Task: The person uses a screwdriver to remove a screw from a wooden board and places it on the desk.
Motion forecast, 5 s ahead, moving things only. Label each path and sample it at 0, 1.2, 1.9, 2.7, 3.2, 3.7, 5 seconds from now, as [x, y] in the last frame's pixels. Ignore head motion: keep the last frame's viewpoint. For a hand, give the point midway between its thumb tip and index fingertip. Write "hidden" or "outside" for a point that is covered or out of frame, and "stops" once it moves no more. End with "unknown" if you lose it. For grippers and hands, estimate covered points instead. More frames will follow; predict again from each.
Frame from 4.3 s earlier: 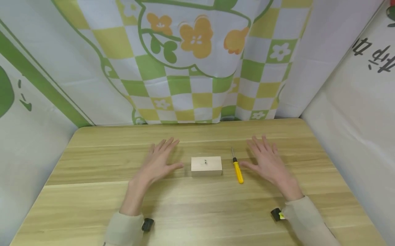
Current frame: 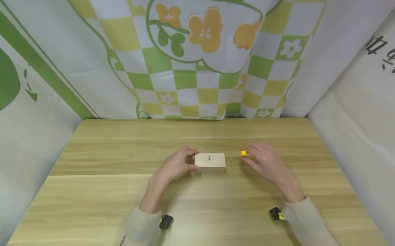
yellow-handled screwdriver: [243, 154] [218, 142] [211, 143] stops
right hand: [235, 155] [209, 139] [202, 140] [200, 139] [200, 138] [202, 137] [199, 140]

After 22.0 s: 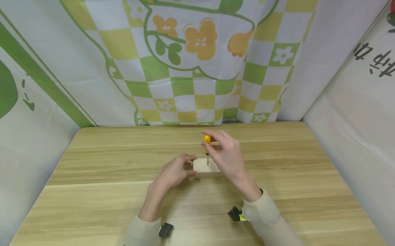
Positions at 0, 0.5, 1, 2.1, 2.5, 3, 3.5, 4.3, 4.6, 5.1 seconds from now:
yellow-handled screwdriver: [207, 145] [209, 147] [207, 145] [207, 144] [208, 145] [209, 145] [210, 144] [211, 148] [213, 146] [217, 148]
right hand: [198, 138] [196, 140] [199, 139] [198, 140] [199, 141] [200, 139] [201, 138] [201, 143] [205, 143] [208, 143]

